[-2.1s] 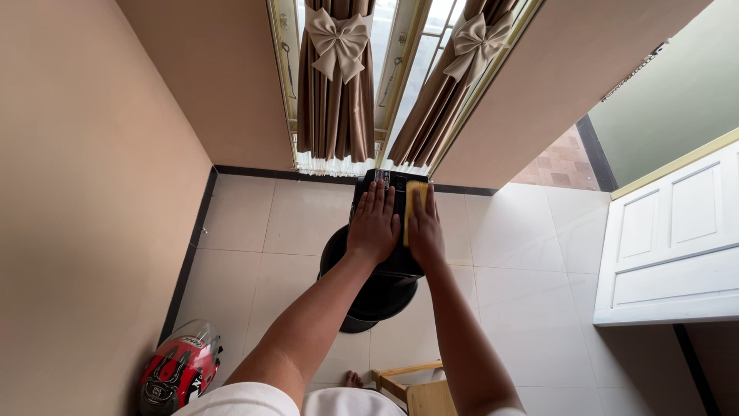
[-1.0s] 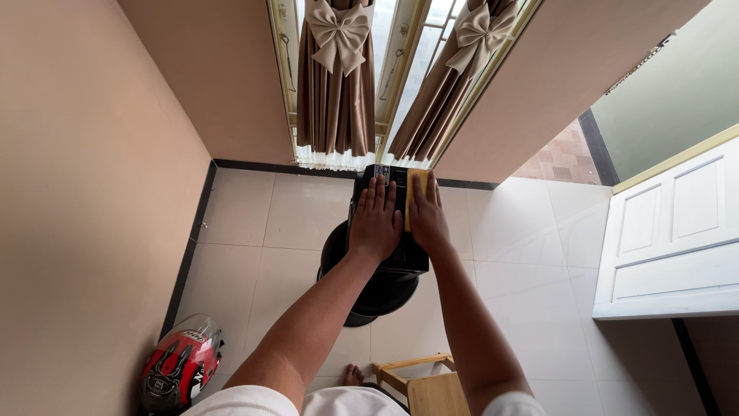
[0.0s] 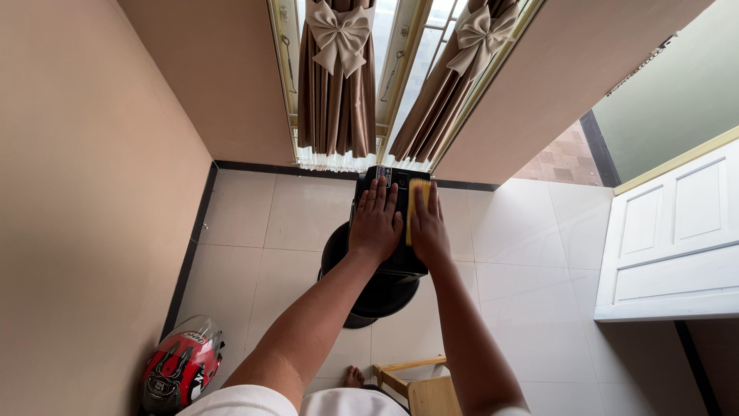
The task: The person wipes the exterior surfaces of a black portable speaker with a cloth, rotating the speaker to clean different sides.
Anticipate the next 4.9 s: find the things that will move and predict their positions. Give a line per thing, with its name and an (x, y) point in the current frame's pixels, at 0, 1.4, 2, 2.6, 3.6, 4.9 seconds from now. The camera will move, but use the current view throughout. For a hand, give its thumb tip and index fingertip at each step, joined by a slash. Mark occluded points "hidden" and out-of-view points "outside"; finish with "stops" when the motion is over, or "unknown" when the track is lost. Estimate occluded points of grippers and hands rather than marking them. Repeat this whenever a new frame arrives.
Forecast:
black portable speaker: (390, 223) (383, 238) (385, 241) (387, 244) (395, 247) (395, 247)
yellow cloth: (417, 206) (444, 238) (439, 252) (450, 228) (419, 265) (418, 262)
left hand: (398, 213)/(392, 183) (399, 220)/(406, 197) (400, 223)/(394, 199) (404, 226)/(377, 193) (402, 224)/(397, 197) (401, 225)/(397, 198)
right hand: (415, 212)/(419, 186) (448, 238)/(458, 220) (431, 261)/(449, 244) (440, 234)/(455, 217) (417, 267)/(423, 246) (406, 268)/(416, 240)

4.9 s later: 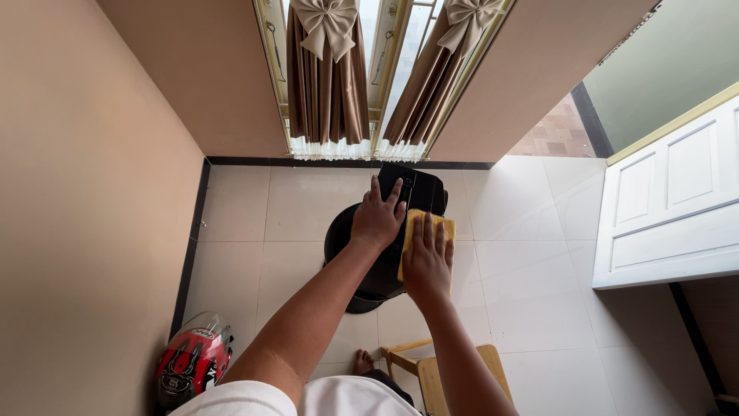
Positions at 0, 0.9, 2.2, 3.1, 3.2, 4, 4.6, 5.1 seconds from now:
yellow cloth: (423, 240) (435, 239) (436, 254) (438, 234) (435, 250) (441, 204) (437, 215) (450, 206)
right hand: (412, 247)/(419, 219) (439, 246)/(443, 213) (432, 254)/(437, 229) (434, 234)/(436, 210) (430, 252)/(432, 227) (443, 178)/(435, 172) (442, 203)/(446, 184) (442, 181)/(432, 187)

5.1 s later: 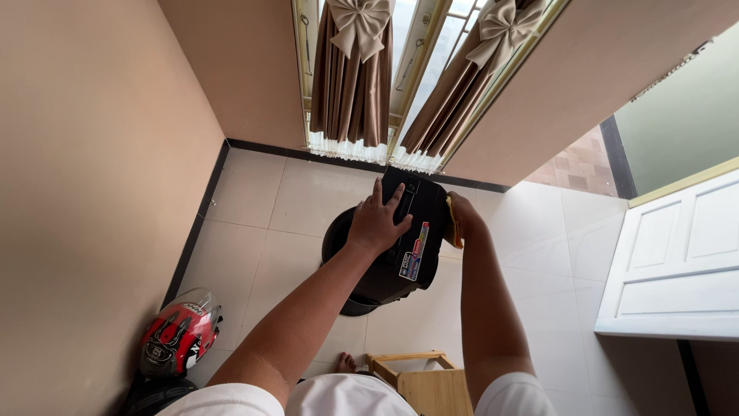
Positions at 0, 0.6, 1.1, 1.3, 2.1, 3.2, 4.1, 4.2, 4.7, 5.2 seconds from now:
yellow cloth: (453, 221) (435, 243) (418, 285) (429, 265) (420, 270) (413, 268) (440, 201) (437, 197) (441, 204) (443, 206)
left hand: (410, 218)/(400, 184) (410, 217)/(401, 183) (409, 220)/(402, 184) (409, 220)/(404, 184) (408, 218)/(403, 185) (410, 220)/(405, 183) (410, 225)/(414, 186) (410, 223)/(412, 184) (408, 217)/(405, 174) (406, 220)/(397, 171)
right hand: (449, 194)/(438, 199) (430, 242)/(439, 219) (421, 288)/(435, 264) (437, 267)/(444, 246) (402, 287)/(417, 261) (405, 272)/(420, 247) (436, 192)/(440, 180) (433, 188)/(436, 173) (440, 199)/(457, 177) (443, 201)/(454, 181)

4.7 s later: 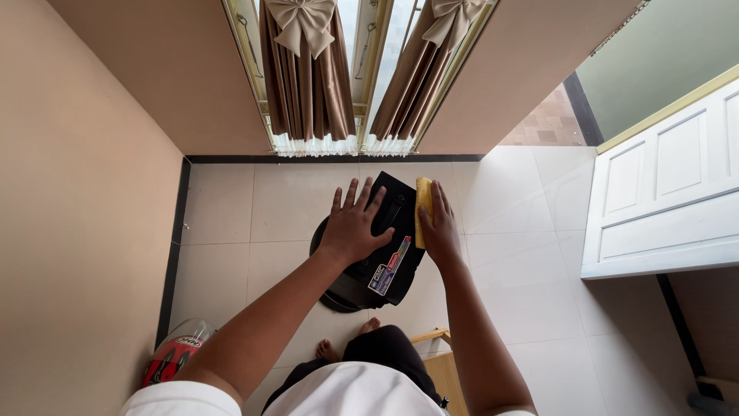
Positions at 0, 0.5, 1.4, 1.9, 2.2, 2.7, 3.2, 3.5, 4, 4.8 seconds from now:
black portable speaker: (376, 240) (374, 240) (371, 249) (392, 230) (390, 225) (369, 213) (380, 229) (390, 231) (392, 232) (399, 226)
yellow cloth: (424, 209) (426, 210) (387, 202) (417, 183) (408, 177) (395, 164) (403, 183) (446, 204) (421, 186) (400, 176)
left hand: (392, 232)/(382, 187) (391, 235)/(372, 184) (361, 209)/(355, 190) (372, 183)/(354, 189) (359, 182)/(330, 191) (320, 188)/(293, 219) (338, 215)/(326, 242) (349, 224)/(344, 248) (352, 228)/(348, 251) (358, 227)/(355, 258)
right hand: (421, 205)/(435, 179) (425, 205)/(432, 182) (379, 197)/(365, 177) (409, 179)/(397, 160) (398, 175)/(386, 158) (394, 156)/(377, 140) (404, 168)/(384, 154) (448, 195)/(426, 176) (424, 174)/(403, 161) (403, 168)/(388, 180)

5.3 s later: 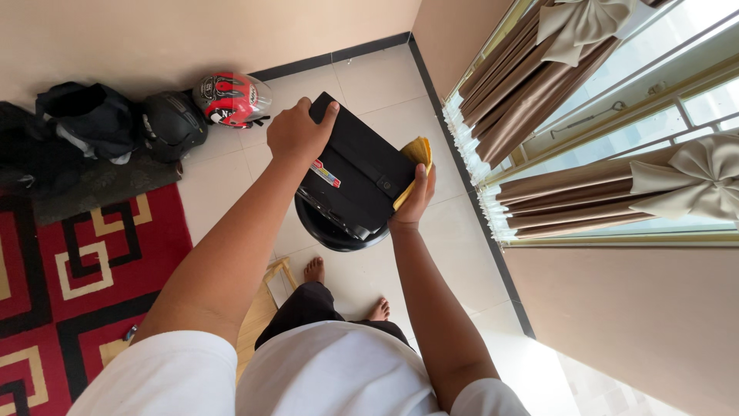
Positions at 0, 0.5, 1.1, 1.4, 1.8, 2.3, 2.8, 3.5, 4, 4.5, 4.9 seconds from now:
yellow cloth: (415, 165) (420, 176) (400, 190) (370, 140) (394, 179) (343, 113) (408, 186) (350, 113) (410, 200) (348, 110) (407, 193)
left hand: (337, 107)/(310, 119) (345, 109)/(321, 126) (328, 102)/(320, 117) (328, 104)/(323, 117) (325, 101)/(324, 122) (322, 96)/(321, 123) (325, 96)/(323, 124) (330, 99)/(325, 126) (329, 99)/(325, 132) (328, 101)/(324, 125) (326, 102)/(325, 133)
right hand: (422, 165)/(416, 153) (425, 176)/(422, 159) (405, 179)/(408, 152) (362, 127)/(364, 102) (385, 175)/(382, 142) (330, 110)/(323, 80) (406, 174)/(405, 149) (342, 97)/(347, 80) (399, 184)/(404, 163) (340, 98)/(345, 77) (397, 180)/(403, 159)

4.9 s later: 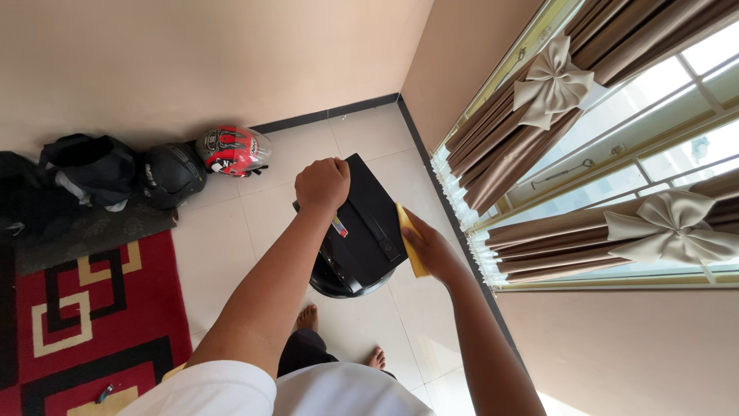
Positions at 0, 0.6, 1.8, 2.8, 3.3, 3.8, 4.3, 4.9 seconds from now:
yellow cloth: (411, 240) (359, 173) (369, 187) (369, 168) (400, 235) (365, 172) (400, 230) (388, 211)
right hand: (402, 229)/(406, 210) (353, 162)/(358, 144) (363, 176)/(365, 147) (352, 181)/(346, 155) (395, 242)/(387, 225) (356, 179)/(350, 164) (394, 231)/(391, 213) (386, 218)/(379, 198)

